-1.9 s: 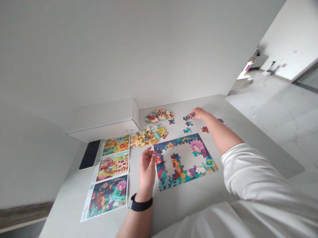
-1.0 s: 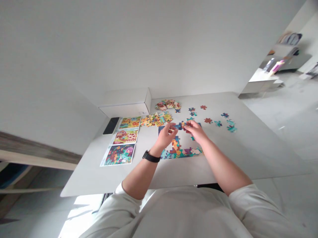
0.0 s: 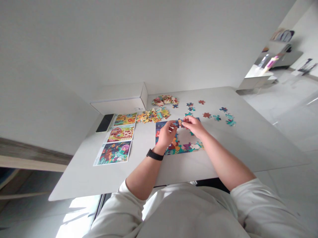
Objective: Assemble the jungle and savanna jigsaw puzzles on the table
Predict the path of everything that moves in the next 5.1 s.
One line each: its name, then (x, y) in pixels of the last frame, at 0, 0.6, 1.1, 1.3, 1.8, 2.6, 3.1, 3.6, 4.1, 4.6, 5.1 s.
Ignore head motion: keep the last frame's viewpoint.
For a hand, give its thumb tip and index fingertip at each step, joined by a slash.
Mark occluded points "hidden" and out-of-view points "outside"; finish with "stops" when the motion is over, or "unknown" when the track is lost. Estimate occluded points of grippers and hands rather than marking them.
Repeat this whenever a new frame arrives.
left hand: (175, 128)/(175, 122) (176, 131)/(177, 123) (175, 128)/(177, 124) (176, 130)/(178, 126) (176, 131)/(179, 128) (178, 133)/(180, 127) (177, 133)/(181, 127) (160, 119)/(161, 117) (162, 141)/(161, 129) (162, 142)/(161, 129) (161, 132)/(160, 124)
right hand: (181, 123)/(183, 122) (181, 124)/(183, 122) (186, 121)/(186, 121) (189, 124)/(184, 122) (188, 127)/(181, 126) (186, 130)/(179, 129) (186, 130)/(179, 129) (192, 122)/(188, 120) (201, 129)/(196, 124) (199, 129)/(195, 124) (197, 123)/(194, 120)

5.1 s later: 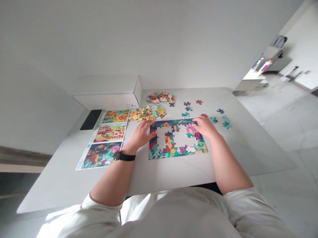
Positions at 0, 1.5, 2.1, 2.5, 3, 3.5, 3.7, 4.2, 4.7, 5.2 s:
dark blue puzzle piece: (172, 104) (172, 104) (174, 107) (176, 107) (178, 118) (168, 130) (166, 128) stops
left hand: (155, 133)/(155, 124) (145, 124)/(148, 123) (143, 124)/(146, 122) (145, 124)/(148, 122) (154, 126)/(156, 125) (166, 132)/(163, 127) (164, 130)/(161, 126) (162, 130)/(161, 125) (163, 133)/(165, 129) (163, 132)/(165, 130)
right hand: (193, 124)/(191, 121) (176, 106)/(174, 106) (175, 110)/(174, 107) (177, 110)/(177, 107) (179, 121)/(179, 119) (167, 132)/(169, 129) (169, 129)/(171, 127) (171, 129)/(172, 127) (171, 129)/(171, 128) (172, 127)/(172, 126)

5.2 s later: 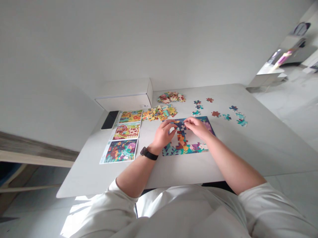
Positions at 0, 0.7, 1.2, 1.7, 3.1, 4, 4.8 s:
dark blue puzzle piece: (180, 124) (182, 127) (182, 129) stops
left hand: (175, 129)/(177, 127) (177, 131)/(179, 128) (177, 133)/(180, 131) (177, 134)/(181, 131) (179, 136)/(180, 132) (178, 138)/(179, 129) (166, 125)/(167, 124)
right hand: (184, 124)/(184, 124) (188, 125)/(185, 125) (187, 128)/(182, 128) (185, 131)/(180, 130) (185, 131)/(181, 131) (182, 134)/(180, 131) (211, 118)/(208, 116)

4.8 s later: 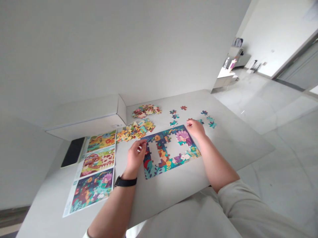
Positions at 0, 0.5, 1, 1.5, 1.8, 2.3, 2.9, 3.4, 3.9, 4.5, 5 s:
teal and white puzzle piece: (173, 123) (173, 123) (173, 123) (176, 124) (179, 135) (175, 142) (177, 143) (184, 141) (184, 146) stops
left hand: (145, 144)/(146, 142) (143, 142)/(144, 141) (142, 142)/(144, 141) (145, 143)/(147, 141) (153, 143)/(154, 140) (174, 146)/(170, 139) (176, 146)/(169, 140) (174, 145)/(171, 140) (178, 153)/(181, 149) (180, 156)/(184, 152) (184, 158)/(187, 154)
right hand: (188, 126)/(184, 124) (183, 126)/(180, 125) (177, 124)/(173, 123) (178, 123)/(179, 121) (182, 133)/(182, 130) (178, 143)/(180, 139) (181, 137)/(179, 137) (186, 139)/(185, 135) (185, 144)/(184, 143) (187, 146)/(185, 143) (189, 146)/(185, 143)

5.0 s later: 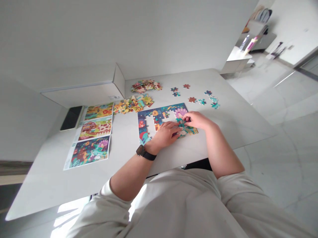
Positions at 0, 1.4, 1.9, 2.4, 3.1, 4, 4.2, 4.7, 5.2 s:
teal and white puzzle piece: (181, 123) (171, 124) (172, 125) (171, 127) (166, 127) (161, 129) (162, 130) stops
left hand: (179, 134)/(183, 131) (171, 125)/(173, 120) (171, 127)/(173, 125) (170, 125)/(172, 124) (167, 122)/(169, 123) (166, 125)/(164, 129) (166, 128)/(164, 129) (165, 130)/(162, 123) (165, 130)/(163, 123)
right hand: (186, 125)/(182, 122) (177, 123)/(176, 118) (178, 125)/(175, 122) (178, 125)/(176, 123) (175, 125)/(173, 120) (172, 123)/(169, 120) (171, 125)/(170, 122) (171, 126)/(168, 124) (170, 126)/(168, 124)

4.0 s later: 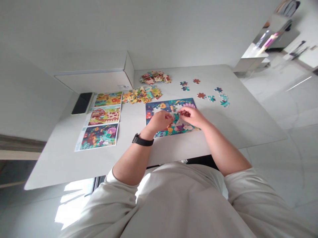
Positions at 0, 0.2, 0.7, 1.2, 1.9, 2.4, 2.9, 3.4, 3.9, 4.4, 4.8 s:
teal and white puzzle piece: (176, 118) (176, 119) (175, 120) (174, 121) (173, 121) (164, 122) stops
left hand: (173, 119)/(171, 123) (172, 122)/(171, 123) (172, 123)/(169, 116) (172, 124)/(170, 117) (171, 124)/(170, 118) (168, 117)/(167, 114) (174, 126)/(172, 115) (163, 125)/(163, 115) (158, 120)/(157, 111) (163, 125)/(160, 113) (162, 125)/(159, 113)
right hand: (179, 117)/(177, 114) (178, 119)/(177, 116) (178, 120)/(175, 118) (177, 120)/(175, 118) (177, 121)/(176, 121) (192, 110)/(190, 108) (195, 112)/(194, 109) (188, 113)/(186, 112) (187, 116)/(184, 113) (185, 115)/(183, 114) (184, 117)/(182, 113)

